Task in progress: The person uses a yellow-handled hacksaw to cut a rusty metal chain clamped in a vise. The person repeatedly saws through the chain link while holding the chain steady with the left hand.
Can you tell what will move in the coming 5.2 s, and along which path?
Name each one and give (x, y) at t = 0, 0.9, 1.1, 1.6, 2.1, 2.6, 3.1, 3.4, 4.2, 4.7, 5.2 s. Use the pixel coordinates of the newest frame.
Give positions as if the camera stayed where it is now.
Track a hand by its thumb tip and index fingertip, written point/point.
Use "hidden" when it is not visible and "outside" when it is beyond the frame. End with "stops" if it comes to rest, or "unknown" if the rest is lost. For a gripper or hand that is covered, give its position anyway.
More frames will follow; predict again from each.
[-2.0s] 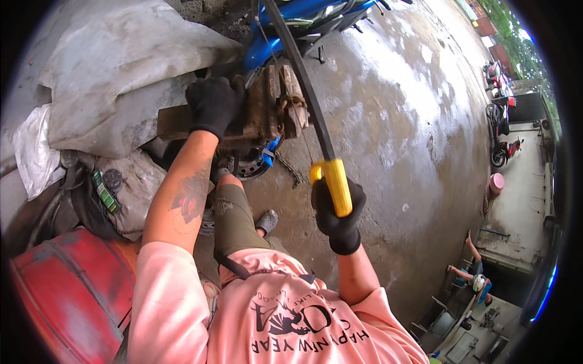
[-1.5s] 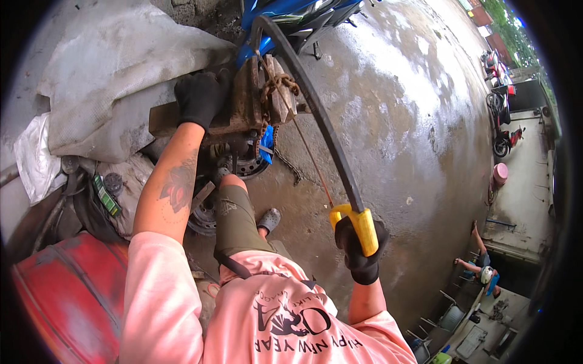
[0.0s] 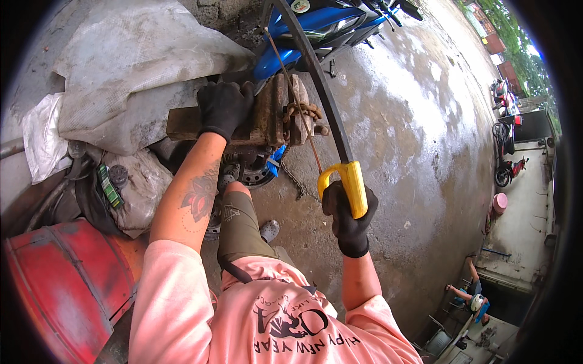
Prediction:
yellow-handled hacksaw: (330, 111) (331, 146) (336, 141) (338, 148) (327, 109) (328, 111) (314, 113) (323, 109) (297, 124) (284, 132) (282, 133)
left hand: (246, 84)/(232, 96) (248, 88)/(228, 99) (245, 83)/(228, 95) (248, 86)/(241, 86) (291, 125)/(285, 111) (291, 115)/(280, 103) (334, 254)/(317, 177) (353, 249)/(328, 188) (322, 200)/(311, 193) (325, 212)/(310, 205) (324, 215)/(312, 213)
right hand: (331, 189)/(331, 196) (333, 238)/(331, 241) (341, 247)/(343, 244) (355, 243)/(356, 242) (337, 204)/(335, 206) (336, 199)/(336, 200) (313, 219)/(317, 210) (315, 248)/(310, 211) (301, 119)/(300, 110) (295, 119)/(295, 113) (292, 121)/(295, 117)

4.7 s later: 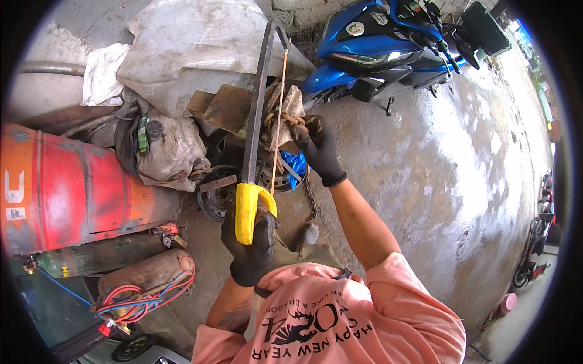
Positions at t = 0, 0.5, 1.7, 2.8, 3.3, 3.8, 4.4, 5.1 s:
yellow-handled hacksaw: (255, 132) (258, 134) (252, 151) (243, 153) (246, 150) (253, 150) (247, 159) (255, 121)
left hand: (264, 218)/(258, 207) (268, 223)/(260, 217) (260, 250)/(248, 236) (257, 245)/(254, 239) (262, 245)/(256, 233) (268, 241)/(258, 228) (265, 252)/(256, 235) (261, 194)/(250, 182)

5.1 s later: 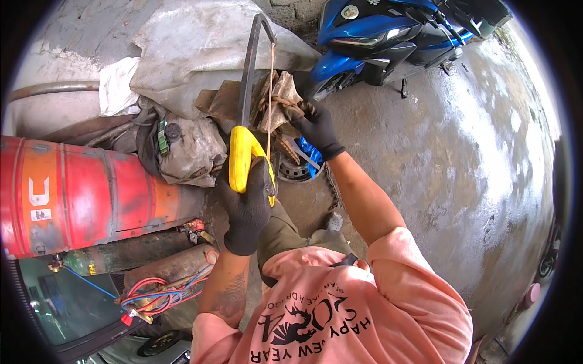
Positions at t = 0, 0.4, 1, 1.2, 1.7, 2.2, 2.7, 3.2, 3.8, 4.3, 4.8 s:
yellow-handled hacksaw: (245, 105) (246, 113) (246, 102) (238, 155) (237, 155) (236, 116) (237, 113) (237, 117) (233, 124) (238, 97) (233, 113)
left hand: (256, 170)/(246, 161) (255, 189)/(246, 185) (256, 178)/(249, 168) (256, 235)/(253, 228) (254, 251)/(249, 237) (240, 186)/(239, 188) (241, 183)/(241, 185) (244, 189)/(245, 193) (241, 202)/(240, 202) (236, 157)/(236, 157) (230, 189)/(230, 194)

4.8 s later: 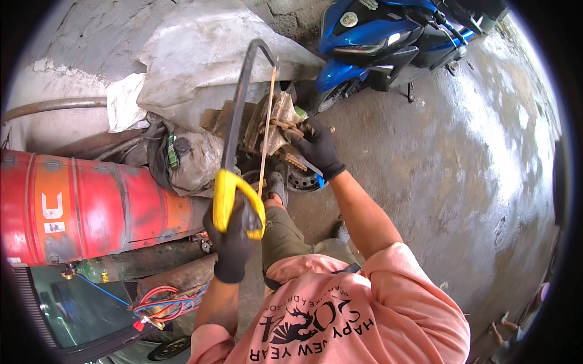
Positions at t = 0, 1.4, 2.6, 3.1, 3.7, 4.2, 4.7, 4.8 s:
yellow-handled hacksaw: (232, 138) (219, 129) (251, 143) (284, 122) (301, 122) (283, 132) (279, 120) (283, 128)
left hand: (233, 211)/(234, 215) (209, 181)/(209, 177) (273, 214)/(263, 199) (267, 261)/(288, 218) (225, 239)/(247, 220) (283, 146)/(270, 110) (277, 158)/(282, 134) (278, 152)/(279, 137)
right hand: (287, 137)/(298, 135) (286, 137)/(297, 134) (296, 139)/(304, 134) (319, 169)/(327, 148) (257, 233)/(278, 217) (232, 224)/(269, 205) (240, 191)/(264, 175) (237, 208)/(266, 187)

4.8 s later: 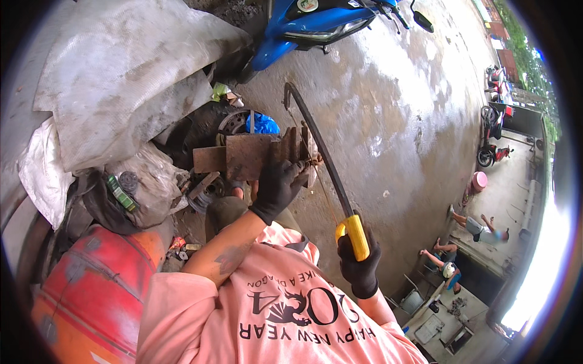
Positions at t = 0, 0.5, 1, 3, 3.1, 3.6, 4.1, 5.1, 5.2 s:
yellow-handled hacksaw: (332, 168) (330, 164) (332, 162) (326, 160) (327, 161) (329, 171) (329, 174) (323, 151) (328, 151)
left hand: (305, 176)/(303, 162) (304, 173)/(303, 167) (305, 173)/(301, 168) (305, 175)/(303, 166) (305, 179)/(303, 169) (303, 176)/(300, 166) (299, 178)/(302, 165) (359, 234)/(342, 221) (364, 234)/(346, 218)
right hand: (337, 242)/(350, 221) (344, 234)/(349, 213) (348, 237)/(354, 218) (330, 238)/(343, 217) (331, 240)/(344, 220) (345, 243)/(358, 228) (339, 249)/(352, 234) (329, 237)/(333, 228) (334, 236)/(337, 227)

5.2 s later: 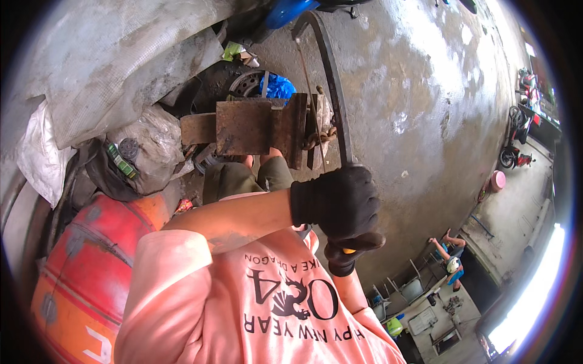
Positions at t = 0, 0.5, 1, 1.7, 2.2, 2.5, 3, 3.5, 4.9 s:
yellow-handled hacksaw: (343, 127) (341, 113) (346, 153) (356, 166) (347, 141) (346, 146) (351, 160) (349, 162) (332, 110)
left hand: (371, 241)/(352, 218) (381, 208)/(349, 180) (361, 68)/(344, 60) (355, 71)/(357, 53) (338, 39)/(337, 32) (337, 37)/(331, 40) (355, 62)/(341, 68) (350, 62)/(348, 54) (301, 12)/outside
right hand: (338, 229)/(344, 218) (331, 233)/(336, 227) (341, 253)/(352, 240) (345, 269)/(355, 254) (343, 242)/(357, 227) (339, 246)/(352, 229) (344, 263)/(353, 250) (340, 256)/(354, 241) (333, 210)/(346, 194)

